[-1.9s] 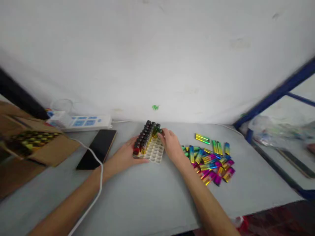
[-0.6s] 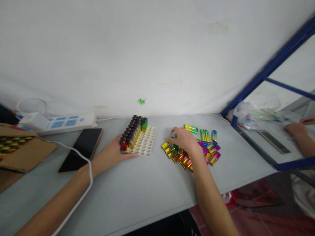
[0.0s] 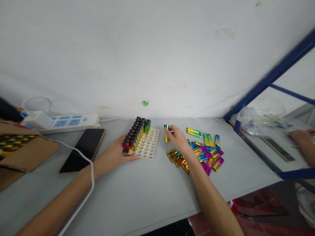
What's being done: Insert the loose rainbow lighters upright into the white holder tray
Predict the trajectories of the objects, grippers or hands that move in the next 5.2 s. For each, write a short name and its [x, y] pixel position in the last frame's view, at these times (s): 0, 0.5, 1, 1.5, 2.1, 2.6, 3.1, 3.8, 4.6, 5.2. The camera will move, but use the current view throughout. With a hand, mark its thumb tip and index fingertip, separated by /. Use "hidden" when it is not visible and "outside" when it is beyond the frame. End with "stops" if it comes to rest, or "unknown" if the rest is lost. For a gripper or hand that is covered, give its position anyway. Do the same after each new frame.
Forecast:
green-gold lighter: [166, 133] [167, 134] [163, 135] [161, 131] [152, 132] [148, 132] [146, 130] stops
green-gold lighter: hidden hidden hidden hidden hidden hidden hidden [189, 137] [174, 128] [160, 139]
right hand: [164, 130]/[165, 132] [157, 126]/[164, 138] [157, 131]/[163, 140] [154, 129]/[156, 136] [149, 132]/[150, 135] [147, 132]/[149, 133] [153, 133]/[155, 135] [180, 142]/[184, 137] [176, 131]/[175, 131] [160, 129]/[159, 134]

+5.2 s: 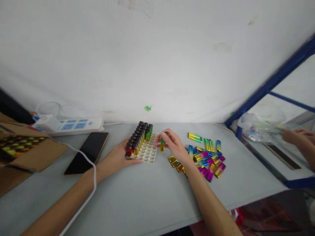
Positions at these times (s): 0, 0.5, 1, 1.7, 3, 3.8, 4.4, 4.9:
green-gold lighter: [162, 143] [165, 140] [163, 140] [153, 139] [147, 137] stops
green-gold lighter: hidden hidden hidden hidden [183, 148] [167, 134] [165, 133] [165, 141]
right hand: [162, 133]/[162, 138] [164, 130]/[165, 146] [163, 131]/[161, 146] [152, 135]/[157, 140] [176, 154]/[174, 149] [167, 137]/[168, 134] [163, 133]/[160, 135] [157, 136]/[163, 149]

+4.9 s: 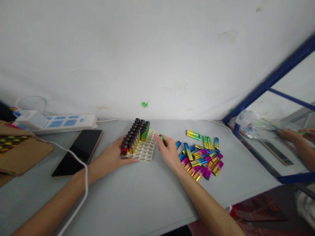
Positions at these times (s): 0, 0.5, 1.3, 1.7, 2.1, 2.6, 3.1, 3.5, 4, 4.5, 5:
green-gold lighter: [163, 140] [163, 141] [146, 140] [144, 140] stops
right hand: [154, 134]/[160, 148] [156, 136]/[160, 147] [146, 141]/[146, 137] [143, 141]/[143, 139] [142, 144]/[145, 142] [159, 142]/[149, 138] [151, 145]/[148, 145] [151, 145]/[147, 145] [151, 144]/[147, 144] [182, 129]/[176, 125] [202, 159]/[199, 157]

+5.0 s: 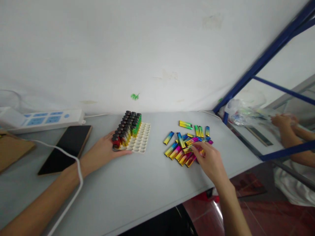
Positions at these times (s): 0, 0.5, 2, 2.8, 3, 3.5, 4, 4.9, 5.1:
green-gold lighter: hidden hidden hidden [150, 129] [148, 128] [138, 137] [135, 135] stops
right hand: [193, 146]/[191, 145] [193, 156]/[193, 150] unknown

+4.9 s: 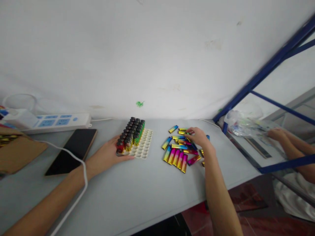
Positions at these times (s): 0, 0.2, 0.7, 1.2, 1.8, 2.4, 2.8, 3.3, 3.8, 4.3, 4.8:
green-gold lighter: [185, 132] [184, 132] [176, 124] [157, 131] [158, 138] [148, 135] [137, 142] [136, 142] stops
right hand: [186, 135]/[186, 133] [185, 135]/[185, 133] [179, 120]/[178, 122] [152, 127]/[155, 137] [150, 134]/[156, 144] [145, 136]/[146, 139] [139, 141]/[143, 147] [133, 149]/[139, 149] [150, 135]/[151, 140] [147, 143]/[146, 140] [146, 144]/[144, 143]

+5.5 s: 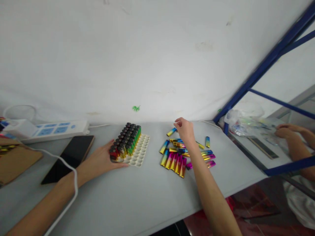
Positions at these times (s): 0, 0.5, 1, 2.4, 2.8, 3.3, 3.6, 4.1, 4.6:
blue-gold lighter: [172, 132] [164, 126] hidden [149, 133] [145, 131] stops
blue-gold lighter: [164, 146] [164, 146] [164, 146] [164, 146] [164, 146] [164, 146] [164, 146] [161, 141] [157, 135]
right hand: [174, 124]/[174, 122] [166, 128]/[165, 122] unknown

